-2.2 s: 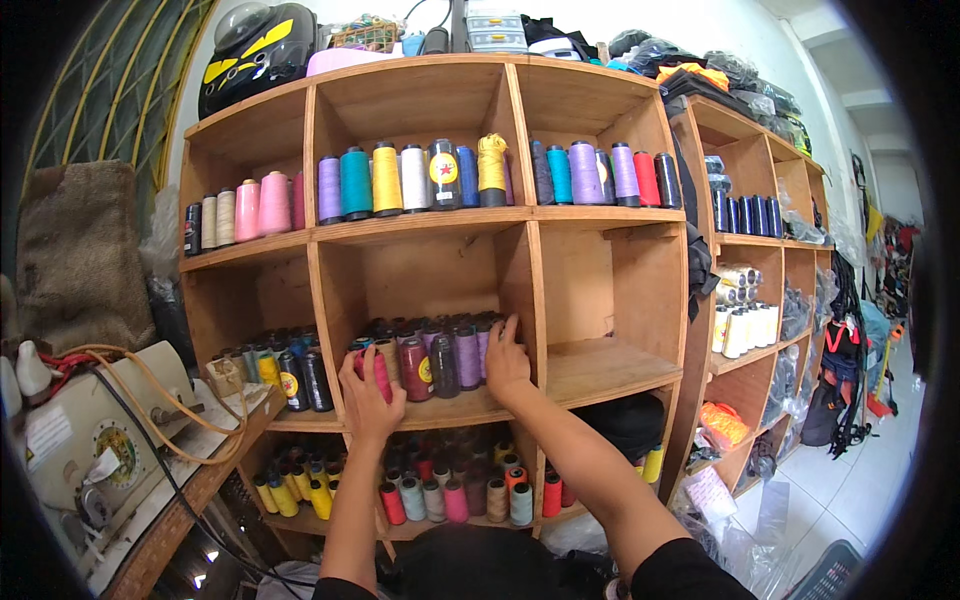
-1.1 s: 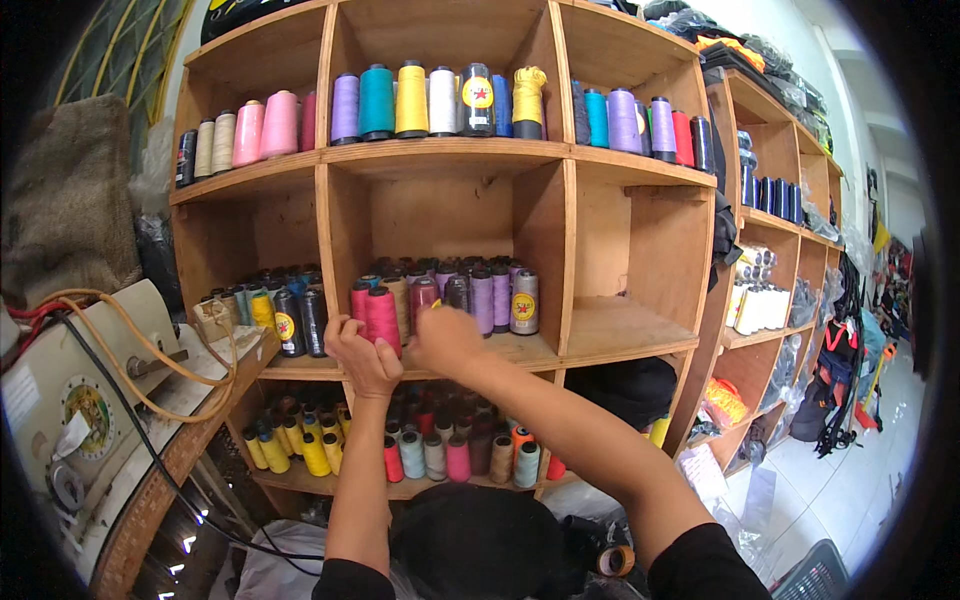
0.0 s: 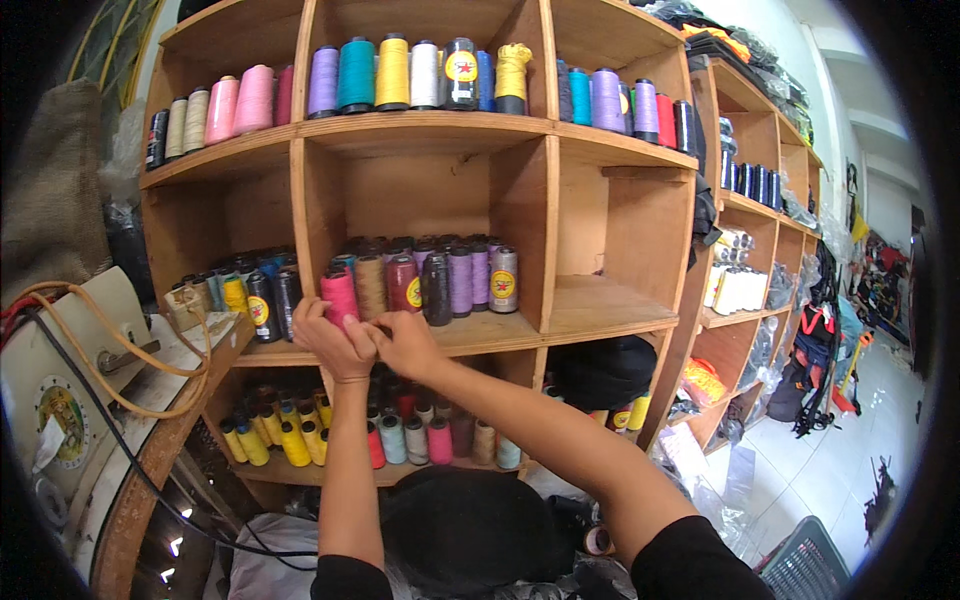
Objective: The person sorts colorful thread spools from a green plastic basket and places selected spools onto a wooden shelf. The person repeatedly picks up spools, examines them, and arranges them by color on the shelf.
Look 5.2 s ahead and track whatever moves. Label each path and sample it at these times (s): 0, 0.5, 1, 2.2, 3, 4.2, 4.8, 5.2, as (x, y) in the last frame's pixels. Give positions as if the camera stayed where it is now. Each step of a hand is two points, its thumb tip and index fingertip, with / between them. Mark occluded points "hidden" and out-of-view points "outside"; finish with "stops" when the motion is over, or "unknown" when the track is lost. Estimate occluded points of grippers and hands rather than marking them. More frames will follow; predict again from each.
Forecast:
right hand: (370, 330)/(378, 330) (611, 579)/(617, 568) outside outside outside outside stops

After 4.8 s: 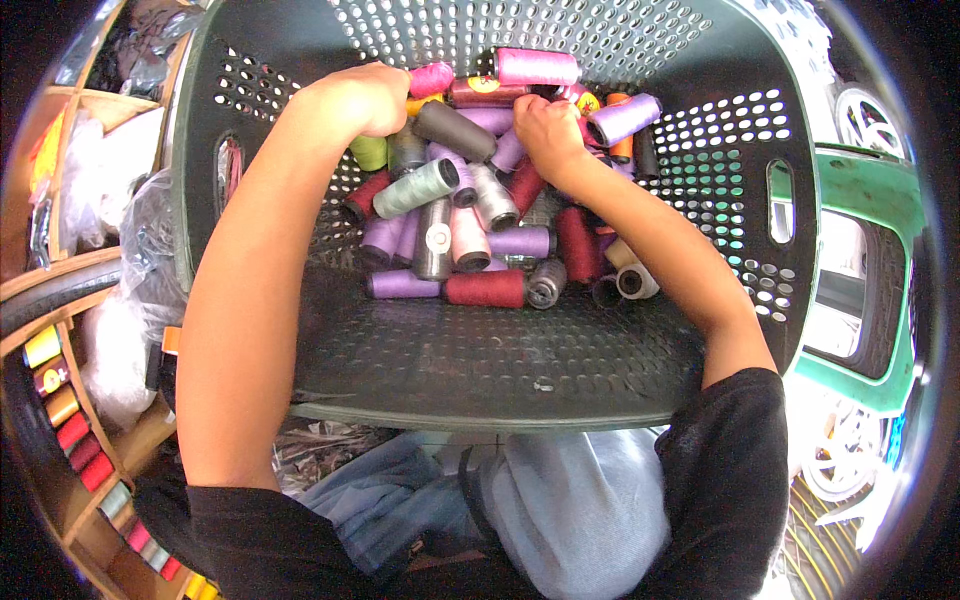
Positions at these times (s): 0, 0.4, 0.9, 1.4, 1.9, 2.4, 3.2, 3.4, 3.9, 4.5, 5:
dark gray plastic-wrapped spool: (406, 150) (406, 150) (406, 150) (405, 158) (403, 168) (402, 169) (449, 143) (463, 179) (443, 156) (455, 165) (455, 165)
maroon wrapped spool with yellow star label: (579, 99) (579, 99) (579, 99) (588, 98) (575, 96) (562, 94) (575, 85) (602, 79) (496, 107) (467, 122) (520, 120)
left hand: (386, 112)/(394, 97) (383, 108)/(394, 88) (405, 128)/(376, 123) (420, 153)/(378, 127) (400, 188)/(372, 160) (382, 195)/(369, 164) (421, 164)/(419, 129) (435, 195)/(426, 157) (429, 160)/(392, 120) (388, 101)/(372, 87) (425, 78)/(426, 54)
right hand: (529, 121)/(535, 104) (521, 120)/(529, 99) (521, 118)/(530, 99) (540, 119)/(544, 105) (561, 110)/(567, 108) (558, 104)/(575, 76) (569, 108)/(583, 69) (574, 89)/(601, 75) (462, 142)/(500, 83) (449, 142)/(460, 97) (563, 84)/(579, 78)

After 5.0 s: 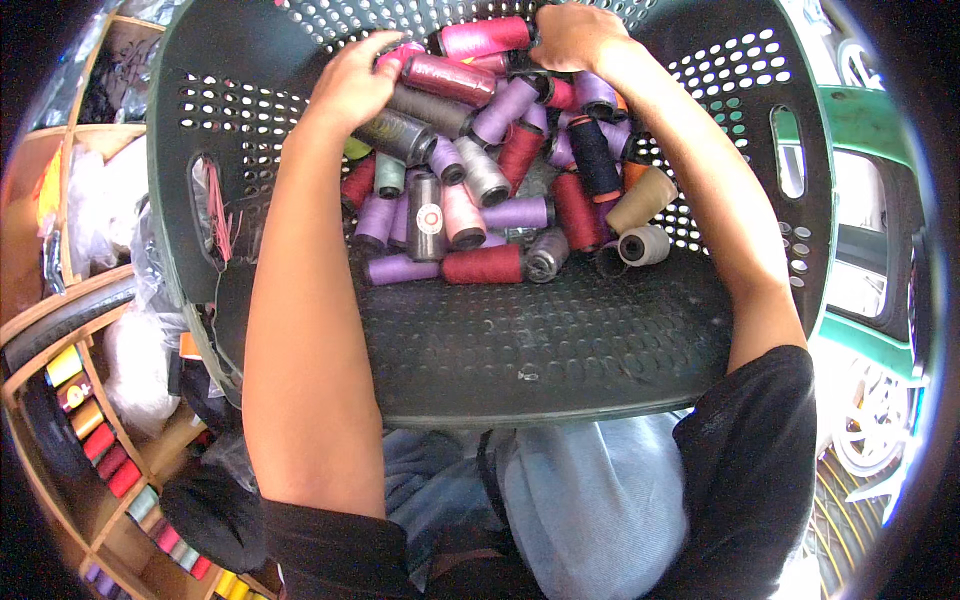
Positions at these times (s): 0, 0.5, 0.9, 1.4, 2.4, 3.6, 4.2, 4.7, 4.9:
gray wrapped spool with round white label: (426, 216) (426, 216) (426, 216) (426, 216) (426, 216) (429, 219) (356, 173) (378, 175) (375, 176)
lavender wrapped spool with number 8 label: (593, 90) (600, 88) (576, 80) (562, 69) (445, 47) (424, 98) stops
left hand: (400, 62)/(399, 39) (405, 104)/(393, 64) (415, 116)/(439, 56) (420, 95)/(433, 61) (367, 61)/(369, 50) (356, 30)/(360, 22) (360, 80)/(339, 81) (346, 170)/(340, 175) (358, 137)/(347, 137)
right hand: (542, 50)/(560, 42) (562, 79)/(583, 73) (564, 58)/(563, 72) (527, 58)/(525, 66) (438, 79)/(455, 23) (445, 259)/(427, 187) (396, 219)/(364, 193) (431, 209)/(405, 177) (437, 156)/(441, 111)

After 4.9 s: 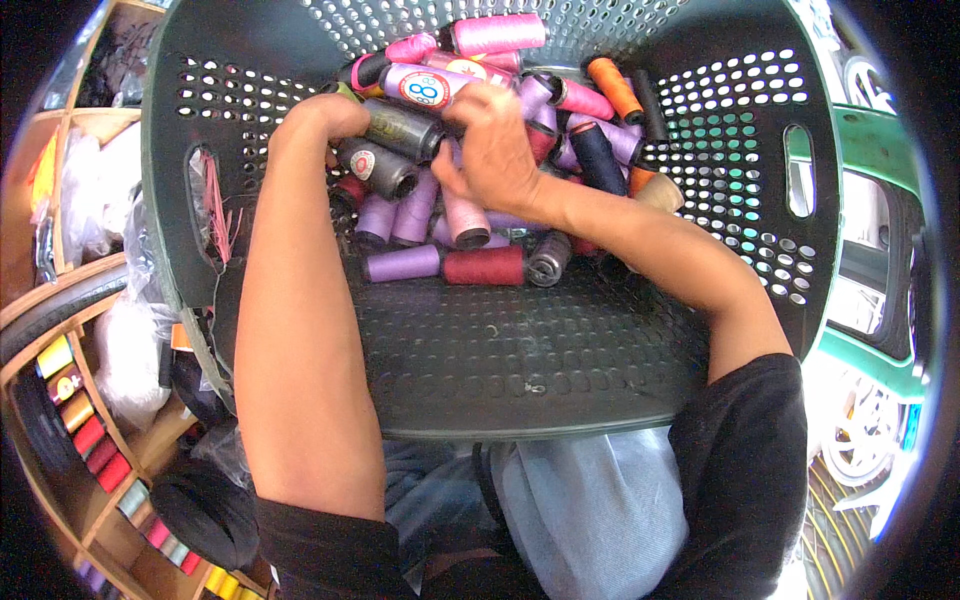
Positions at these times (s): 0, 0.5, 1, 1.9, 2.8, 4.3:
gray wrapped spool with round white label: (377, 168) (377, 168) (377, 168) (372, 185) (374, 211) (361, 181)
lavender wrapped spool with number 8 label: (425, 88) (425, 88) (425, 88) (422, 100) (431, 109) (439, 117)
maroon wrapped spool with yellow star label: (470, 70) (455, 68) (452, 69) (445, 70) hidden (475, 96)
left hand: (358, 130)/(347, 129) (355, 110)/(349, 115) (371, 105)/(346, 115) (400, 115)/(375, 132) (421, 122)/(387, 132) (375, 155)/(345, 155)
right hand: (440, 152)/(448, 107) (470, 54)/(499, 68) (456, 56)/(487, 71) (419, 114)/(465, 103) (423, 149)/(451, 90) (510, 50)/(530, 24)

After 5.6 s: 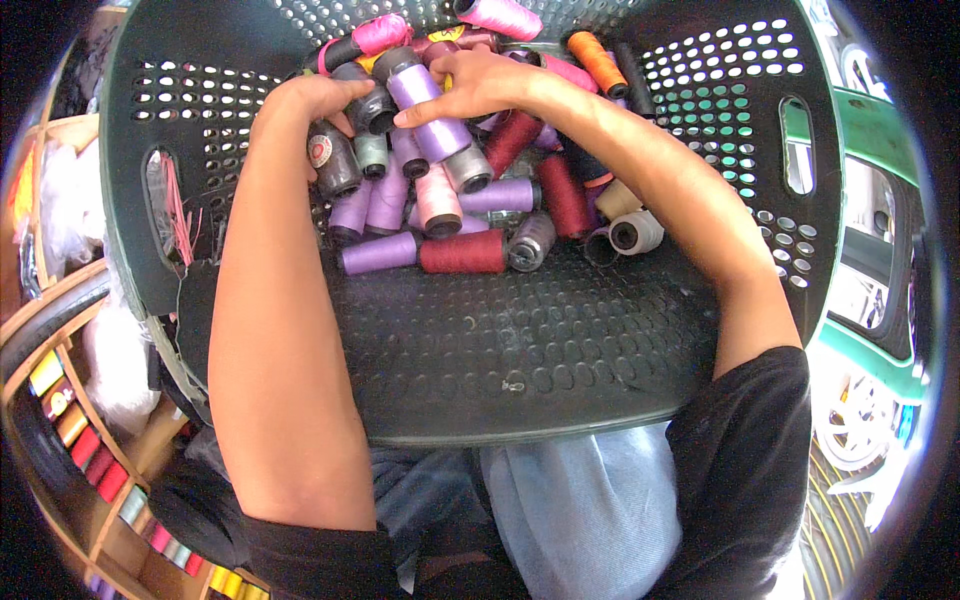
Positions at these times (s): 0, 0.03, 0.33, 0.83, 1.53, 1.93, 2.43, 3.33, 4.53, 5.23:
dark gray plastic-wrapped spool: (365, 99) (363, 98) (361, 96) (365, 97) (361, 103) (341, 77) (372, 48) (402, 45) (364, 88) (386, 99)
gray wrapped spool with round white label: (331, 159) (331, 158) (327, 156) (339, 159) (333, 163) (289, 148) hidden hidden (326, 55) (342, 53)
lavender wrapped spool with number 8 label: (423, 106) (422, 105) (423, 105) (421, 106) (449, 102) (454, 98) (441, 112) (403, 135) (439, 159) (447, 126)
maroon wrapped spool with yellow star label: (439, 57) (438, 56) (436, 54) (441, 54) (480, 95) (485, 92) (466, 88) (435, 84) (447, 100) (458, 62)
left hand: (385, 84)/(349, 133) (383, 77)/(348, 128) (370, 81)/(338, 130) (384, 89)/(352, 117) (393, 100)/(339, 114) (360, 92)/(285, 90) (386, 85)/(326, 64) (411, 68)/(346, 45) (391, 96)/(326, 77) (407, 137)/(349, 77)
right hand: (399, 130)/(440, 90) (399, 130)/(441, 90) (402, 135)/(440, 90) (400, 133)/(439, 78) (446, 107)/(447, 105) (452, 101)/(454, 104) (425, 123)/(440, 92) (401, 185)/(444, 129) (471, 197)/(477, 135) (483, 124)/(483, 78)

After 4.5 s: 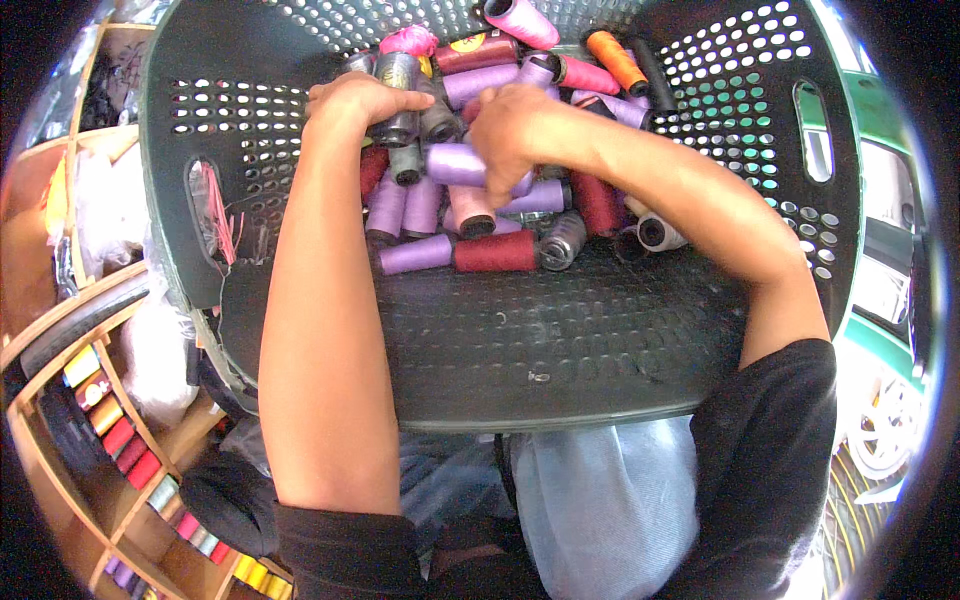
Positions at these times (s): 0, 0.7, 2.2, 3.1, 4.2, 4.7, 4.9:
dark gray plastic-wrapped spool: (396, 99) (418, 110) (443, 105) (56, 248) (167, 165) (183, 149) (227, 121)
gray wrapped spool with round white label: (357, 69) (372, 66) hidden hidden (181, 81) (241, 52) (254, 49)
lavender wrapped spool with number 8 label: (473, 167) (479, 134) hidden (485, 129) (477, 136) stops
maroon wrapped spool with yellow star label: (477, 109) (485, 71) hidden (496, 65) (485, 71) stops
left hand: (422, 107)/(358, 89) (440, 147)/(381, 89) (476, 111)/(426, 70) (116, 294)/(44, 150) (172, 157)/(195, 95) (160, 172)/(233, 70) (229, 106)/(267, 69)
right hand: (504, 203)/(508, 143) (513, 132)/(510, 86) (493, 122)/(487, 84) (527, 146)/(517, 85) (517, 146)/(511, 88) (517, 154)/(507, 95) (519, 156)/(511, 96)

